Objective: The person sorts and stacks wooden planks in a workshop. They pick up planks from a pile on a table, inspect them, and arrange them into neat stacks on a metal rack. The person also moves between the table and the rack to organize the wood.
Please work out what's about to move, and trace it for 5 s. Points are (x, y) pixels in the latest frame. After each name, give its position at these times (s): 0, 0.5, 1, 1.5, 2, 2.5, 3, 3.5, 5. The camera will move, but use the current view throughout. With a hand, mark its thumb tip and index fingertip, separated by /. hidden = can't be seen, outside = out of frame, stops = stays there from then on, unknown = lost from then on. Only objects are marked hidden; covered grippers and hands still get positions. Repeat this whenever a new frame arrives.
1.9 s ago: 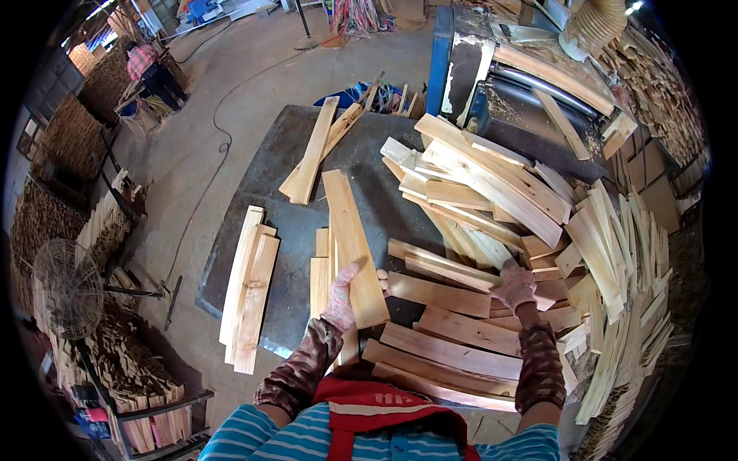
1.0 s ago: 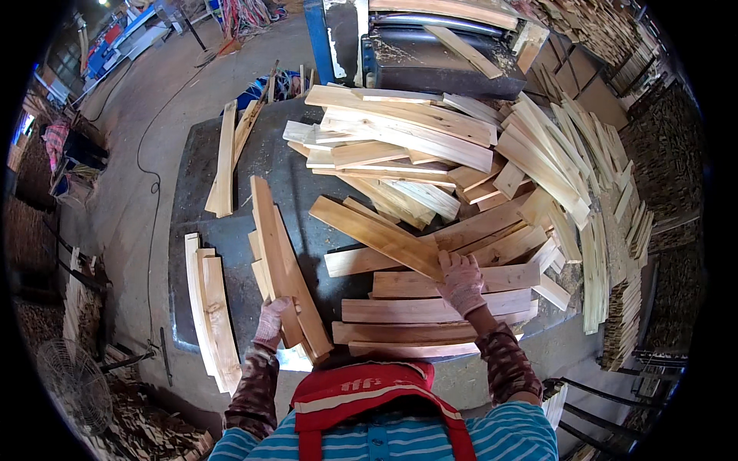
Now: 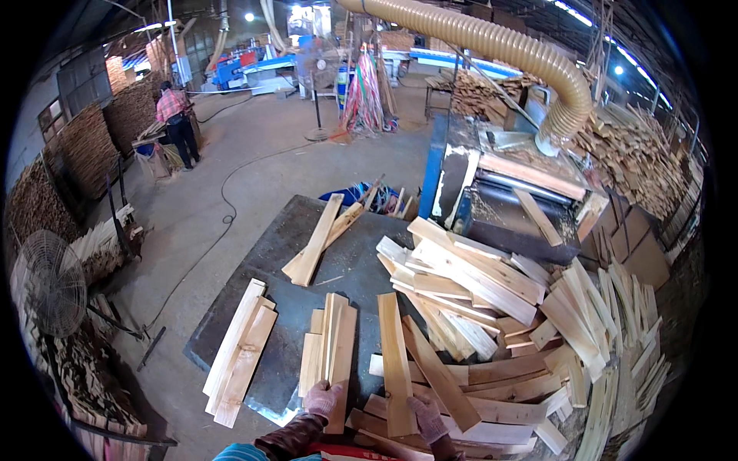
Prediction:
golden wooden plank: (395, 363) (336, 346) (246, 356) (246, 366) stops
long brown wooden plank: (441, 371) (441, 371) (432, 368) (391, 337) (347, 341) (340, 329) (338, 333) (352, 333) (347, 339)
short pale wooden plank: (417, 371) (417, 371) (417, 371) (417, 371) (416, 373) (416, 372) (417, 374) (412, 328) (369, 345)
left hand: (340, 387)/(331, 388) (344, 365)/(344, 367) (242, 388)/(231, 384) (357, 374)/(352, 366) (353, 362)/(366, 362) (334, 343)/(355, 345) (345, 361)/(354, 358) (354, 349)/(360, 349) (370, 340)/(381, 337)
right hand: (407, 402)/(401, 400) (358, 398)/(356, 395) (438, 406)/(464, 387) (401, 399)/(411, 385) (435, 371)/(447, 346) (432, 385)/(442, 369) (436, 377)/(448, 372) (433, 353)/(431, 351) (384, 374)/(384, 371)

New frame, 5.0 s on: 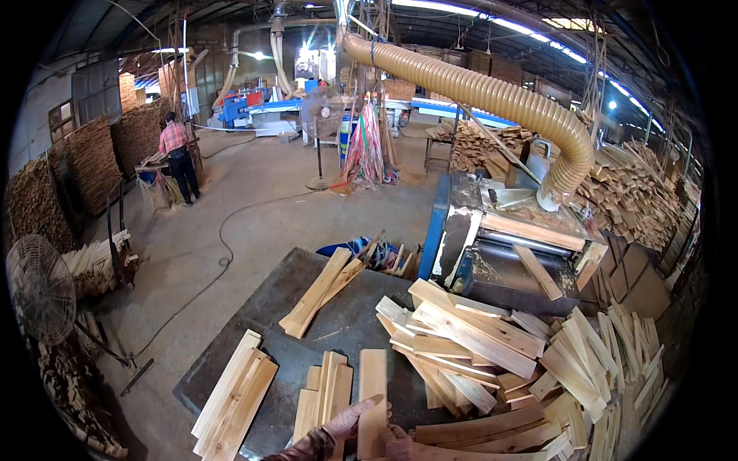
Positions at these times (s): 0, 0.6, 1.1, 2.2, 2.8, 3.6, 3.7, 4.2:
short pale wooden plank: (372, 403) (350, 412) (341, 400) (342, 396) (323, 375) (322, 306) stops
knotted wooden plank: hidden hidden hidden (471, 427) (450, 422) (383, 402) (378, 395) (346, 384)
whitish wooden plank: hidden hidden hidden (461, 376) (461, 376) (461, 376) (465, 374) (445, 403)
left hand: (374, 399)/(385, 395) (351, 405)/(355, 408) (341, 390)/(345, 394) (340, 384)/(343, 386) (323, 358)/(324, 363) (387, 411)/(399, 411) (381, 404)/(393, 406) (347, 396)/(347, 398)
right hand: (386, 430)/(385, 427) (421, 447)/(436, 428) outside/(418, 435) (449, 395)/(450, 390) (462, 452)/(485, 428) (452, 417)/(466, 405) (480, 410)/(499, 390) (440, 440)/(463, 429)

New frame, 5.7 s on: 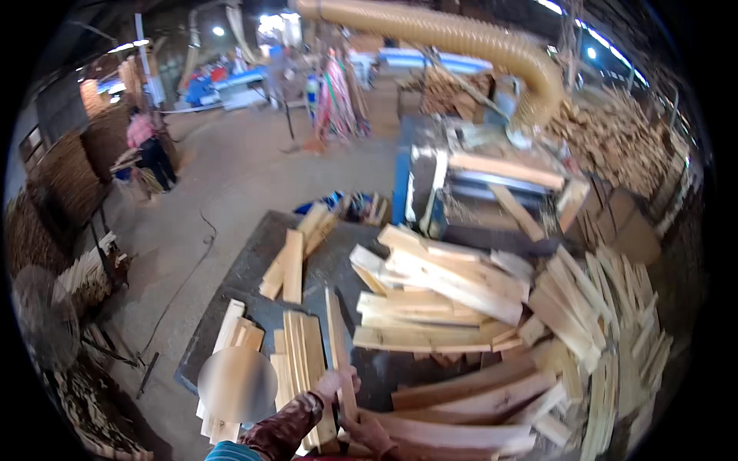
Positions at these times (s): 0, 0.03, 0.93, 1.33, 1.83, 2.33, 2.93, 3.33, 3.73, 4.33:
whitish wooden plank: (340, 352) (344, 351) (333, 360) (325, 354) stops
long pale wooden plank: (454, 285) (454, 285) (445, 281) (398, 327) (351, 344) (238, 372) (236, 366) (236, 371) hidden hidden
long plank with dark knot: (454, 260) (454, 260) (454, 260) (454, 260) (435, 266) (421, 336) (419, 336) (412, 333) (384, 340) (278, 333)
light tan wooden plank: hidden hidden hidden hidden hidden (427, 341) (427, 341) (427, 341) (427, 341) (423, 318)
left hand: (348, 365)/(352, 369) (353, 368)/(356, 373) (328, 381)/(309, 359) (408, 344)/(415, 348) (353, 359)/(359, 362) (247, 397)/(238, 394) (235, 393)/(223, 393) (298, 361)/(291, 345) (385, 368)/(387, 355) (271, 333)/(276, 333)
right hand: (352, 424)/(351, 424) (345, 425)/(346, 427) (495, 313)/(498, 305) (410, 364)/(416, 356) (477, 309)/(489, 300) (442, 376)/(431, 382) (439, 384)/(436, 388) (422, 382)/(418, 380) (401, 383)/(409, 370) (432, 331)/(438, 319)

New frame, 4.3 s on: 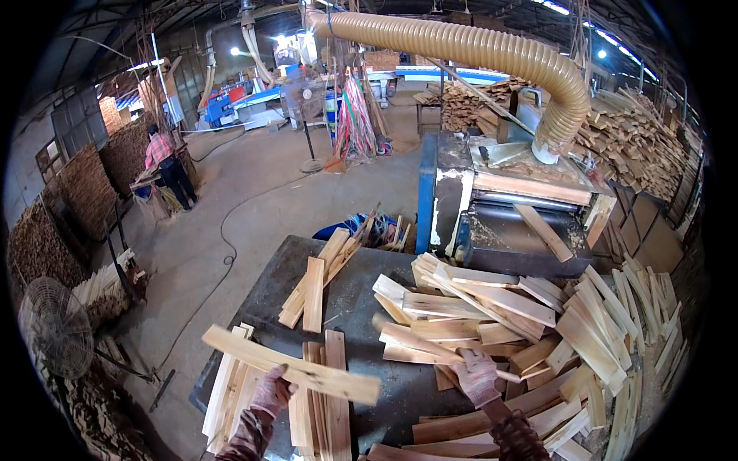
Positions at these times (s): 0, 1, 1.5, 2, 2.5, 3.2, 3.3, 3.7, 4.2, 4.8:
long plank with dark knot: (291, 364) (291, 277) stops
light tan wooden plank: (444, 350) (437, 348) (336, 361) (333, 360) (351, 361) (333, 377) (334, 380) (344, 401) (341, 398) (331, 398)
bark-edged wooden plank: hidden hidden (462, 295) (462, 295) (443, 292) (450, 292) (446, 295) (428, 324) (442, 336) (432, 324)
left hand: (283, 365)/(288, 364) (422, 419)/(414, 389) (329, 360)/(338, 358) (330, 364)/(339, 364) (349, 381)/(353, 382) (330, 397)/(344, 401) (332, 399)/(344, 404) (342, 411)/(341, 420) (332, 414)/(338, 421) (324, 398)/(348, 398)
right hand: (453, 363)/(460, 350) (434, 377)/(432, 372) (513, 333)/(523, 320) (514, 328)/(525, 311) (489, 326)/(490, 308) (485, 302)/(485, 295) (484, 303)/(485, 300) (453, 371)/(459, 347) (480, 385)/(494, 360) (467, 371)/(478, 354)

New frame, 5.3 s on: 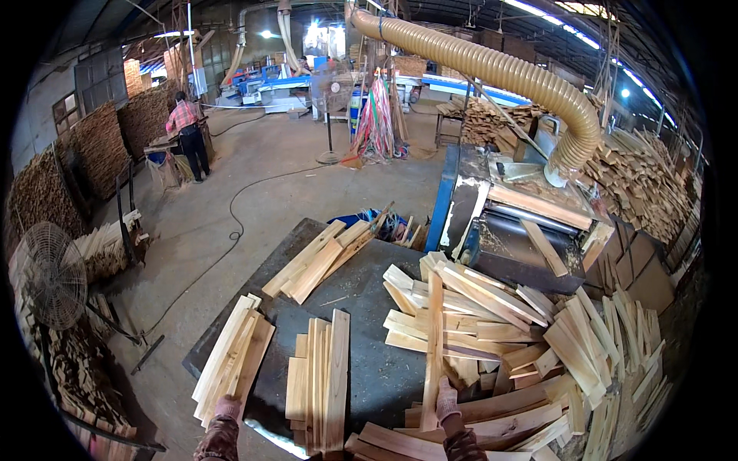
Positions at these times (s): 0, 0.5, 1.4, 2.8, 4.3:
bark-edged wooden plank: (434, 348) (361, 376) (335, 369) stops
pale pinkish wooden plank: hidden hidden (484, 297) (460, 370) (358, 369)
yellowish wooden plank: hidden hidden (494, 291) (471, 393) (417, 381)
left hand: (242, 401)/(236, 400) (276, 383)/(267, 370) (351, 381)/(348, 379) (413, 410)/(423, 421) (351, 383)/(351, 371)
right hand: (445, 376)/(434, 383) (365, 400)/(372, 409) (482, 318)/(494, 308) (403, 442)/(404, 424) (432, 393)/(402, 387)

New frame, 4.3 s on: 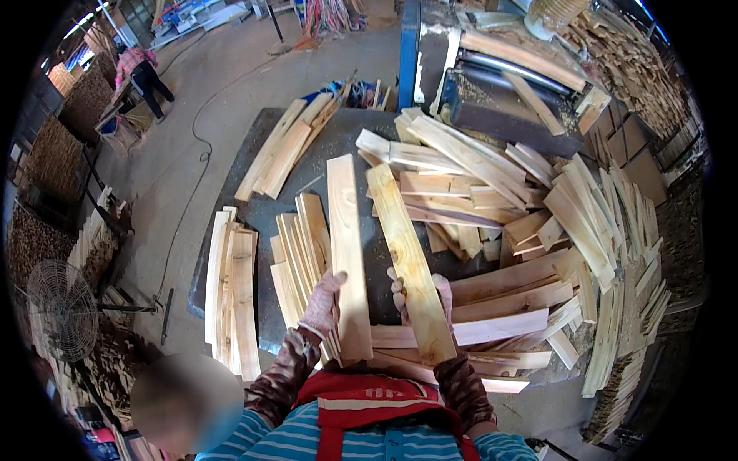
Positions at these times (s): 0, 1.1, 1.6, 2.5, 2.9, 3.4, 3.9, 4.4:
pale pinkish wooden plank: (348, 256) (250, 296) (250, 296) hidden hidden hidden hidden hidden
yellowish wooden plank: (412, 263) (345, 266) (259, 266) (254, 290) (269, 285) hidden hidden hidden
smooth pinkish wooden plank: (473, 331) (473, 331) (449, 333) (459, 281) (373, 287) (251, 304) (263, 297) (263, 297)
wide knotted wooden plank: hidden hidden hidden (529, 289) (529, 289) (502, 286) (365, 279) (327, 259)
left hand: (345, 274)/(343, 259) (273, 301)/(253, 292) (272, 307)/(264, 302) (255, 297)/(235, 290) (359, 283)/(371, 280) (246, 323)/(234, 315) (336, 291)/(352, 280) (317, 243)/(338, 241)
right hand: (434, 274)/(399, 270) (377, 285)/(373, 273) (405, 347)/(399, 316) (475, 330)/(496, 312) (395, 327)/(403, 309) (489, 288)/(490, 275) (357, 292)/(373, 269) (445, 308)/(447, 283)

